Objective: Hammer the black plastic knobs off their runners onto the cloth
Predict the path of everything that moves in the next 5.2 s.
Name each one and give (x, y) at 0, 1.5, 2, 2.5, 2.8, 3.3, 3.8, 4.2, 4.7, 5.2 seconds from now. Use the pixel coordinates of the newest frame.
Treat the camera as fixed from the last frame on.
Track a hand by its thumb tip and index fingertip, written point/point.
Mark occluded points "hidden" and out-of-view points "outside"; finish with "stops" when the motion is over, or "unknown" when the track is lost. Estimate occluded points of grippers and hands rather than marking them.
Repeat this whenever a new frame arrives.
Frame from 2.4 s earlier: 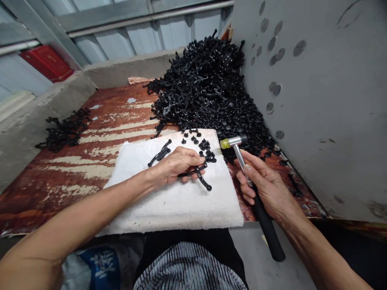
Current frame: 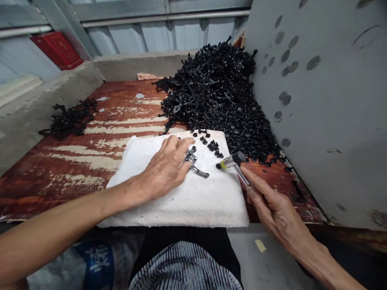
mallet with yellow tip and black handle: (259, 200) (257, 198) (257, 198) (257, 198) (257, 198) (263, 190) (250, 189) (260, 191) (256, 185) (256, 196)
black plastic lattice runner: (192, 163) (205, 169) (205, 169) (205, 169) (205, 169) (206, 170) (204, 171) (205, 172) (194, 166) (192, 164)
left hand: (190, 162)/(194, 147) (210, 165)/(202, 171) (210, 164)/(204, 170) (210, 164)/(204, 170) (211, 164)/(204, 170) (211, 165)/(204, 171) (211, 165)/(205, 172) (210, 168)/(203, 174) (205, 160)/(207, 166) (203, 163)/(202, 170)
right hand: (250, 189)/(240, 167) (247, 186)/(236, 165) (247, 186)/(237, 166) (247, 186)/(237, 166) (247, 186)/(237, 166) (252, 182)/(242, 156) (250, 184)/(232, 157) (246, 184)/(232, 156) (246, 173)/(234, 155) (250, 187)/(234, 162)

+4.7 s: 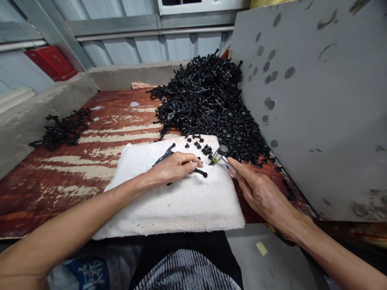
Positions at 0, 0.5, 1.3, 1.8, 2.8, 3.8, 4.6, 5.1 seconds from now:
mallet with yellow tip and black handle: (248, 186) (247, 196) (252, 193) (253, 194) (253, 194) hidden (245, 192) (247, 187)
black plastic lattice runner: (189, 171) (187, 170) (194, 167) (194, 166) (194, 165) (195, 164) (203, 165) (98, 113)
left hand: (199, 164)/(201, 170) (197, 168)/(196, 174) (204, 164)/(197, 171) (206, 162)/(199, 170) (204, 162)/(201, 171) (204, 163)/(203, 174) (205, 166)/(204, 174) (139, 142)/(145, 135)
right hand: (238, 175)/(226, 158) (242, 188)/(225, 165) (241, 181)/(231, 165) stops

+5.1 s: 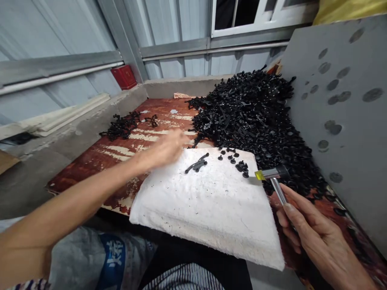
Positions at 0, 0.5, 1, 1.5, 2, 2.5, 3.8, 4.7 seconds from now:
mallet with yellow tip and black handle: (291, 219) (292, 222) (292, 227) (288, 232) (290, 233) (307, 234) (303, 234) (311, 209)
black plastic lattice runner: (198, 164) (212, 171) (243, 206) (244, 198) (253, 189) (237, 176) stops
left hand: (180, 145)/(184, 140) (201, 166)/(202, 162) (236, 205)/(235, 198) (243, 197)/(239, 196) (260, 198)/(255, 198) (238, 171)/(234, 180) (240, 172)/(238, 178) (241, 171)/(235, 178)

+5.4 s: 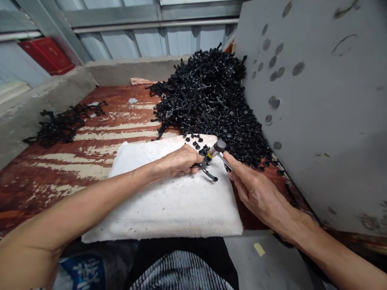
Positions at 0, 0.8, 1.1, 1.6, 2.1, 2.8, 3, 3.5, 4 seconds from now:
mallet with yellow tip and black handle: (245, 184) (257, 199) (256, 199) (236, 193) (227, 187) (251, 195) stops
black plastic lattice runner: (203, 168) (196, 168) (191, 171) (201, 190) (196, 176) (192, 156) stops
left hand: (203, 161)/(196, 170) (200, 161)/(200, 168) (195, 166)/(184, 174) (206, 183)/(198, 194) (198, 168)/(191, 164) (195, 154)/(191, 157) stops
right hand: (238, 175)/(228, 148) (242, 170)/(238, 159) (243, 171)/(239, 159) (208, 171)/(215, 174) (207, 163)/(215, 170) (234, 170)/(240, 174) stops

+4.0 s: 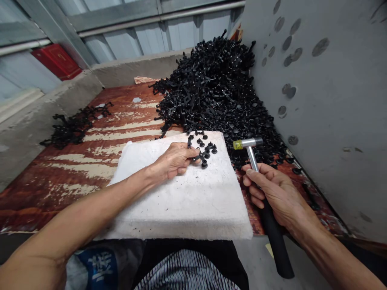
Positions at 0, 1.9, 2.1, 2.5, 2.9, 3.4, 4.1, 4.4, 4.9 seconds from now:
mallet with yellow tip and black handle: (262, 197) (268, 187) (270, 195) (269, 195) (269, 196) (269, 194) (257, 166) (253, 169) (249, 173)
black plastic lattice runner: (197, 155) (196, 164) (196, 163) (198, 160) (198, 160) (197, 160) (195, 160) (196, 160) (194, 163)
right hand: (242, 167)/(246, 171) (247, 165)/(246, 145) (250, 164)/(248, 151) (249, 164)/(247, 152) (249, 164)/(247, 152) (250, 164)/(246, 151) (238, 149)/(225, 122) unknown

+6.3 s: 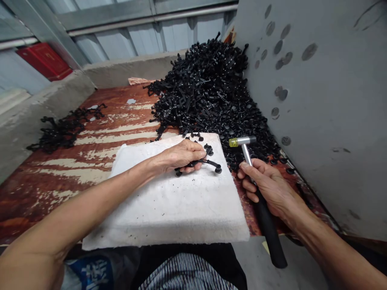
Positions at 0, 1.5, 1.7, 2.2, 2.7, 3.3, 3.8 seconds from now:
mallet with yellow tip and black handle: (257, 192) (258, 176) (264, 172) (262, 175) (271, 180) (288, 188) (282, 189)
black plastic lattice runner: (197, 163) (195, 164) (196, 164) (183, 157) hidden hidden hidden
left hand: (206, 156)/(203, 162) (206, 158)/(197, 167) (206, 159)/(198, 167) (187, 146)/(184, 154) (164, 110)/(162, 103) (269, 143)/(259, 118) (255, 123)/(252, 117)
right hand: (237, 162)/(245, 171) (245, 163)/(229, 134) (246, 161)/(231, 133) (245, 154)/(239, 137) (264, 153)/(262, 147) (281, 152)/(279, 155) (271, 154)/(272, 155)

